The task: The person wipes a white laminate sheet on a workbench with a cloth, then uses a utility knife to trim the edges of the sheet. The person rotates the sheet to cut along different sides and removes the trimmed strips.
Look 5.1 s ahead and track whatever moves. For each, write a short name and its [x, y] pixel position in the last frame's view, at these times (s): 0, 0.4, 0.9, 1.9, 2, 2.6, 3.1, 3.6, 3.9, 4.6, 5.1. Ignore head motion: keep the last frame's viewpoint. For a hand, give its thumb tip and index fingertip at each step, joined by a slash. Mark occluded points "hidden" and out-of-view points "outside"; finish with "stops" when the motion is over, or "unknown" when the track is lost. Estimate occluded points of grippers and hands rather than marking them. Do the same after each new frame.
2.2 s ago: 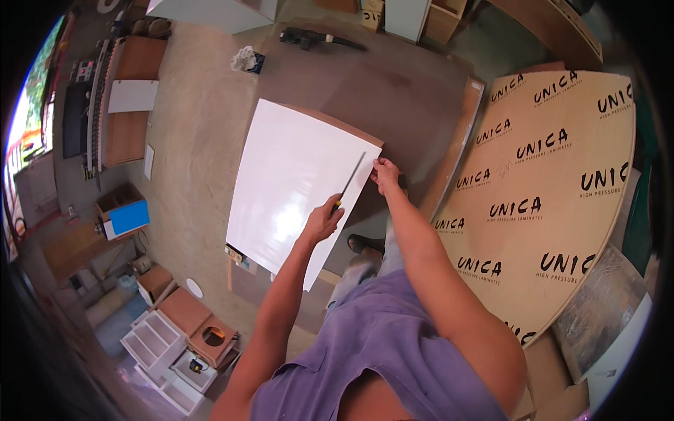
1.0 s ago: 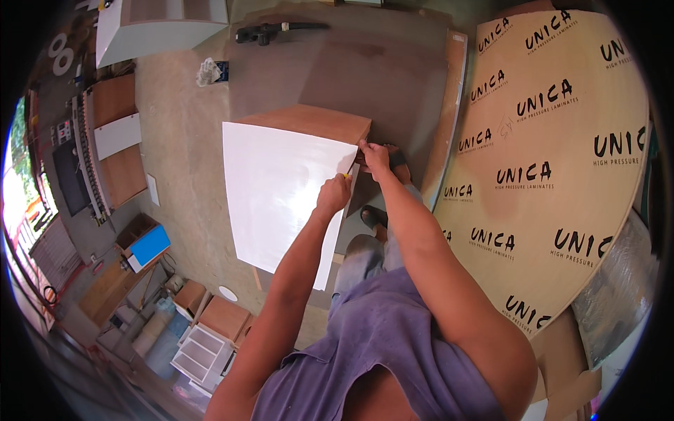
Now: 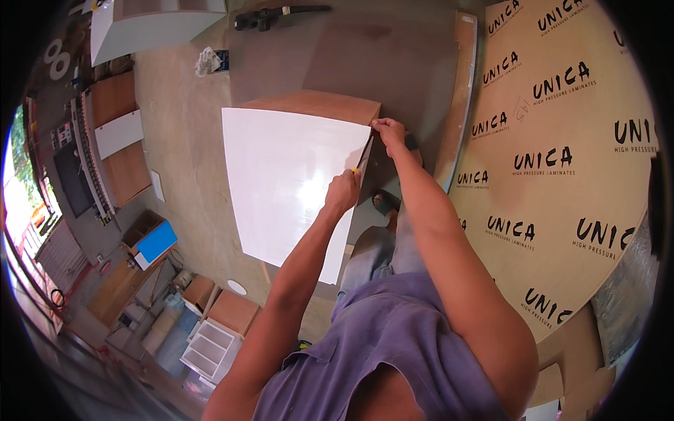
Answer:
metal file with yellow and black handle: [361, 157] [359, 170] [355, 184] [352, 202] [350, 208] [346, 226] [346, 230] [345, 237] [339, 253] [341, 255] [336, 263]
left hand: [358, 171]/[351, 181] [355, 184]/[348, 192] [352, 201]/[345, 208] [349, 219]/[342, 223] [346, 226]/[341, 230] [343, 241]/[337, 245] [342, 248]/[337, 251] [341, 254]/[336, 256] [336, 268]/[331, 271] [337, 271]/[332, 273] [333, 279]/[329, 281]
right hand: [372, 123]/[373, 124] [372, 134]/[371, 134] [370, 149]/[367, 147] [366, 170]/[367, 169] [362, 175]/[364, 174] [360, 192]/[361, 191] [359, 205]/[359, 204] [356, 211]/[358, 209] [350, 222]/[352, 220] [349, 227]/[350, 225] [346, 239]/[348, 237]

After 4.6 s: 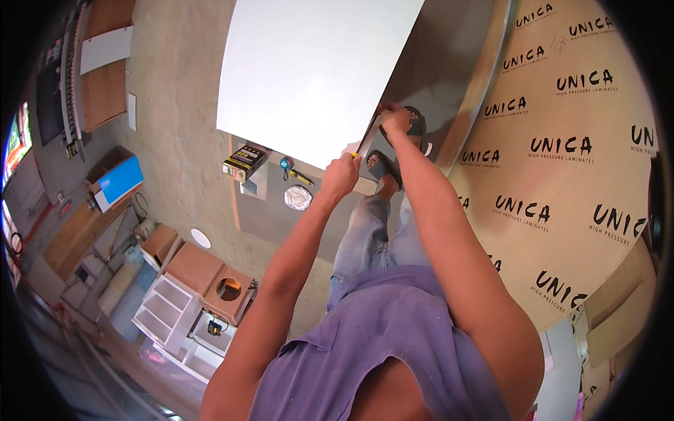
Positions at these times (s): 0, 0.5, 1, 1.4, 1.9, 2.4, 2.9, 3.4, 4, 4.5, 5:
metal file with yellow and black handle: [363, 141] [353, 154] [349, 166] [347, 167] [335, 198] [318, 233] [320, 101] outside [433, 64] outside outside
left hand: [359, 159]/[348, 167] [349, 175]/[340, 181] [345, 183]/[336, 188] [343, 184]/[334, 189] [331, 213]/[324, 220] [315, 245]/[310, 253] [317, 130]/[315, 129] outside/[353, 9] [457, 45]/[459, 59] outside outside
right hand: [379, 105]/[379, 106] [371, 123]/[373, 124] [369, 129]/[368, 130] [365, 134]/[366, 136] [361, 161]/[366, 152] [389, 149]/[393, 149] [552, 76]/[555, 78] outside outside outside [405, 8]/[422, 21]

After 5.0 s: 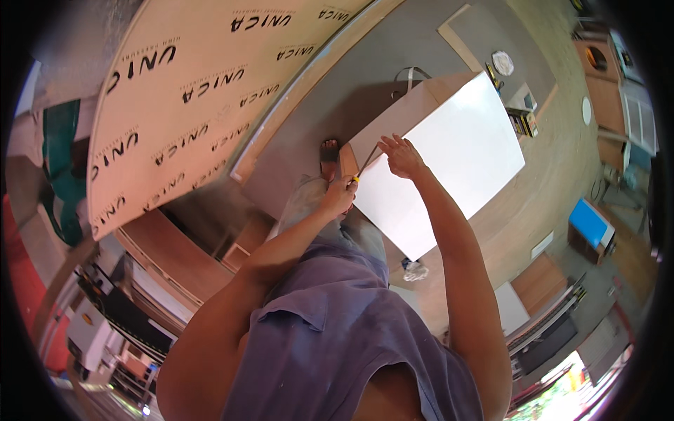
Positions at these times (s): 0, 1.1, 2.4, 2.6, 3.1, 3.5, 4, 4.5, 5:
metal file with yellow and black handle: [363, 167] [368, 178] [351, 184] [347, 189] [339, 198] [283, 198] [256, 185] [357, 148] [404, 226]
left hand: [356, 181]/[357, 185] [364, 187]/[361, 195] [348, 197]/[345, 201] [342, 199]/[341, 202] [334, 212]/[332, 214] [283, 211]/[288, 221] [253, 187]/[250, 195] [347, 157]/[340, 163] [388, 226]/[389, 217]
right hand: [391, 157]/[383, 144] [374, 157]/[380, 153] [354, 170]/[362, 163] [348, 168]/[357, 163] [378, 168]/[376, 161] [354, 160]/[358, 158] [359, 212]/[360, 212] [405, 246]/[400, 240] [399, 253]/[399, 239]

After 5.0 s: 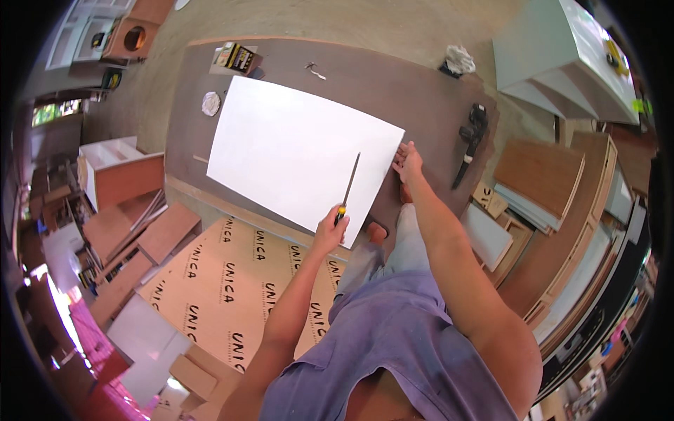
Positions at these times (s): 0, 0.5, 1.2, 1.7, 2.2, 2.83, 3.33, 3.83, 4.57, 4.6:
metal file with yellow and black handle: [349, 189] [383, 152] [384, 155] [378, 163] [379, 165] [371, 182] [372, 185] [363, 200] [359, 217] [359, 218]
left hand: [348, 217]/[346, 211] [380, 159]/[371, 165] [384, 162]/[373, 170] [378, 170]/[368, 179] [379, 173]/[369, 181] [370, 191]/[359, 200] [370, 195]/[361, 202] [362, 211]/[353, 216] [353, 232]/[344, 235] [354, 230]/[345, 233]
right hand: [409, 141]/[397, 143] [403, 132]/[394, 140] [398, 133]/[399, 133] [392, 138]/[393, 139] [393, 143]/[392, 145] [385, 158]/[385, 161] [385, 160]/[386, 163] [380, 173]/[379, 175] [372, 192]/[372, 193] [373, 192]/[373, 193]

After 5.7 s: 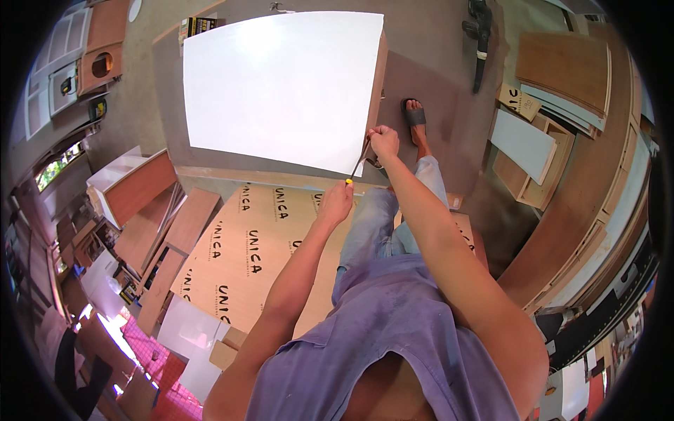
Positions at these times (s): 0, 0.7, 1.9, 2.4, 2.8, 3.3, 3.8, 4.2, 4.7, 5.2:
metal file with yellow and black handle: [356, 166] [358, 174] [292, 110] [294, 57] [347, 114] [401, 34] [376, 39] [365, 38] [367, 37] [368, 33]
left hand: [353, 184]/[346, 189] [354, 189]/[348, 194] [314, 118]/[316, 129] [318, 54]/[325, 65] [366, 92]/[370, 92] [400, 25]/[394, 17] [375, 22]/[371, 12] [364, 24]/[361, 15] [367, 25]/[363, 16] [366, 19]/[368, 12]
right hand: [369, 131]/[372, 134] [369, 138]/[371, 141] [541, 105]/[544, 108] outside outside [286, 49]/[285, 49] [363, 70]/[378, 75] [370, 63]/[370, 64] [386, 60]/[373, 66] [390, 53]/[372, 61]

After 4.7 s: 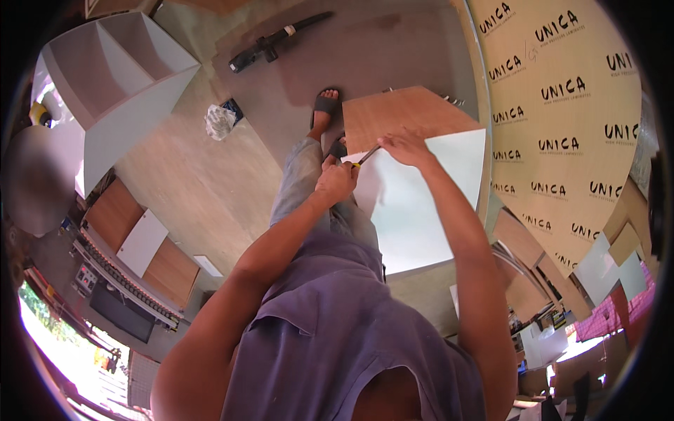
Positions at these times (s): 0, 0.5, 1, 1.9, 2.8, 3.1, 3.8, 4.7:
metal file with yellow and black handle: [364, 158] [360, 158] [353, 155] [326, 135] [391, 251] [382, 266] [378, 250] [378, 236]
left hand: [356, 164]/[346, 167] [351, 168]/[341, 165] [344, 171]/[337, 160] [315, 147]/[308, 149] [384, 250]/[389, 244] [383, 267]/[385, 260] [379, 260]/[382, 251] [379, 253]/[379, 243]
right hand: [379, 138]/[384, 138] [370, 136]/[379, 139] [364, 136]/[373, 142] [354, 155]/[365, 152] [367, 252]/[373, 245] [367, 252]/[374, 246] [378, 250]/[376, 246] [372, 232]/[374, 230]

